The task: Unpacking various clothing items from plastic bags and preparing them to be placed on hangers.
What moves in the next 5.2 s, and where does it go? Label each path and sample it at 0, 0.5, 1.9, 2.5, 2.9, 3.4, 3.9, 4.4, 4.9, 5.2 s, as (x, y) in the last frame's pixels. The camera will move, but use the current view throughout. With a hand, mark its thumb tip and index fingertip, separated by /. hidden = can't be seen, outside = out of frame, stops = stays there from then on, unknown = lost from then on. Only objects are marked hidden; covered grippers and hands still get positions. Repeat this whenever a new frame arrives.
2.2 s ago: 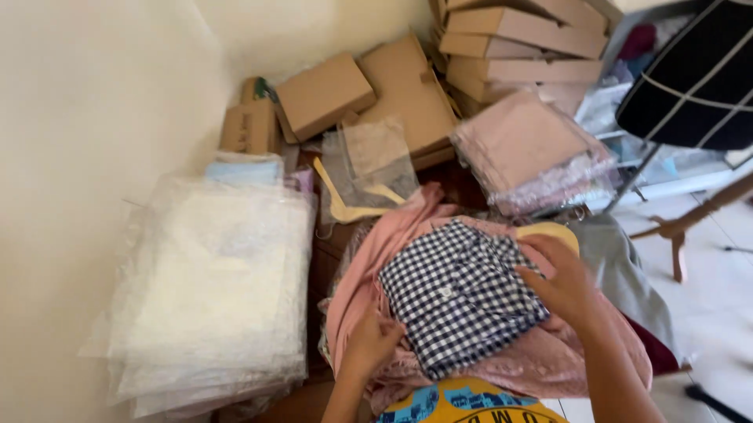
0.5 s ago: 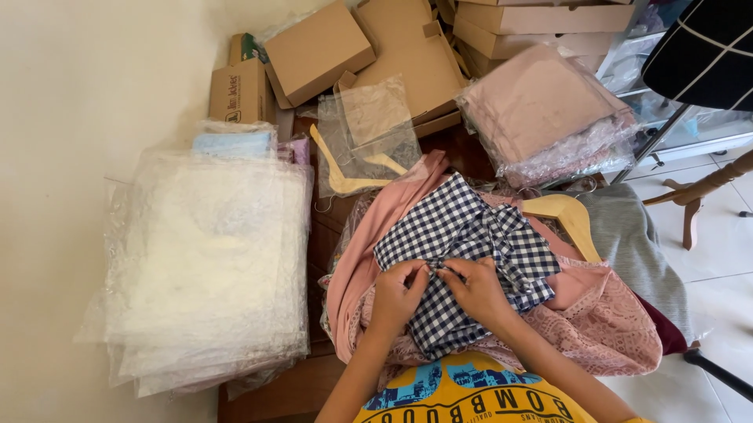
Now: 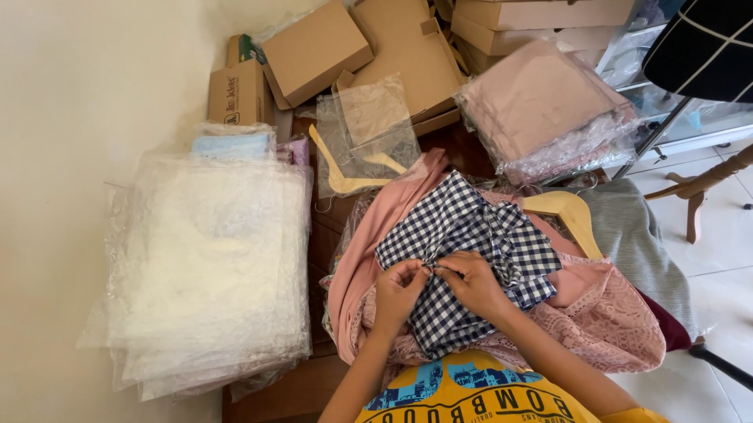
navy and white gingham shirt: (464, 256) (467, 254) (478, 227) (479, 257) (474, 252) (469, 256) (469, 253) (466, 254) (474, 265) (470, 258)
left hand: (428, 269)/(430, 268) (434, 264)/(435, 262) (423, 272)/(418, 270) (468, 234)/(466, 224) (481, 252)/(472, 239) (476, 249)/(466, 248) (475, 248)/(466, 245) (474, 259)/(469, 243) (442, 273)/(412, 242) (428, 244)/(400, 208)
right hand: (440, 270)/(439, 267) (452, 272)/(448, 267) (541, 210)/(531, 205) (496, 263)/(505, 243) (494, 253)/(497, 243) (490, 256)/(494, 247) (484, 261)/(491, 252) (482, 257)/(482, 247) (522, 250)/(524, 239) (542, 234)/(544, 225)

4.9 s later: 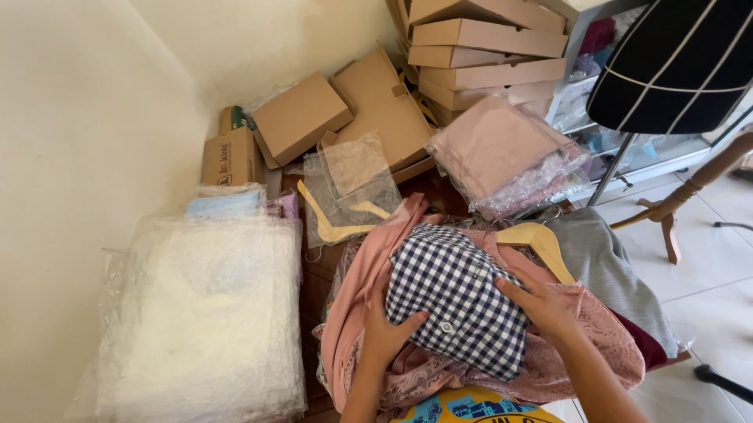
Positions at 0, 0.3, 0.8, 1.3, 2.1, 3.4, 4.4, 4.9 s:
navy and white gingham shirt: (455, 298) (446, 291) (435, 274) (439, 277) (438, 275) (430, 285) hidden hidden
wooden hanger: (327, 231) (327, 231) (327, 231) (327, 231) (327, 231) hidden (307, 201) (308, 190)
left hand: (423, 308)/(394, 282) (406, 281)/(380, 251) (406, 311)/(399, 303) (415, 323)/(408, 318) (405, 314)/(404, 315) (369, 322)/(359, 290) unknown
right hand: (499, 281)/(501, 271) (507, 263)/(509, 254) (468, 303)/(464, 291) (429, 325)/(428, 323) (418, 326)/(420, 329) (469, 275)/(469, 249) (341, 223)/(339, 208) (337, 209)/(332, 199)

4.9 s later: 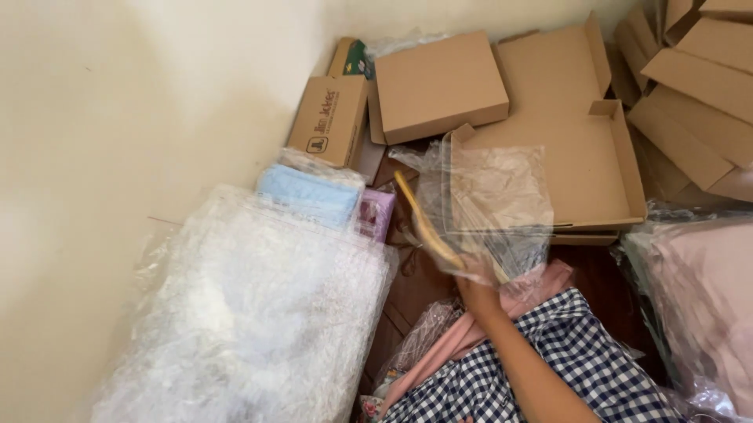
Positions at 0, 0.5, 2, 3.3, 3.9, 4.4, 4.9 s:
wooden hanger: (442, 249) (603, 299) outside outside outside outside outside
right hand: (459, 272)/(459, 256) (617, 377)/(615, 355) outside outside outside outside outside

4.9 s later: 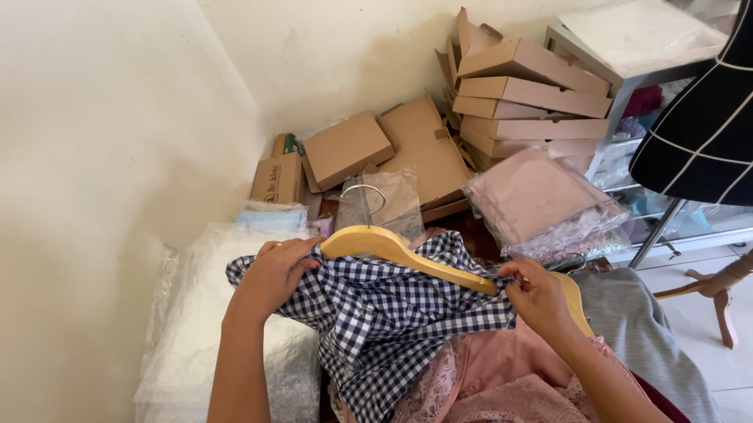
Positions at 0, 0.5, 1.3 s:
navy and white gingham shirt: (382, 317) (380, 320) (396, 325)
wooden hanger: (367, 241) (338, 258) (353, 238)
left hand: (309, 264)/(320, 240) (284, 271)/(298, 250) (299, 275)/(300, 245)
right hand: (511, 286)/(503, 272) (500, 254)/(486, 230) (494, 282)/(493, 273)

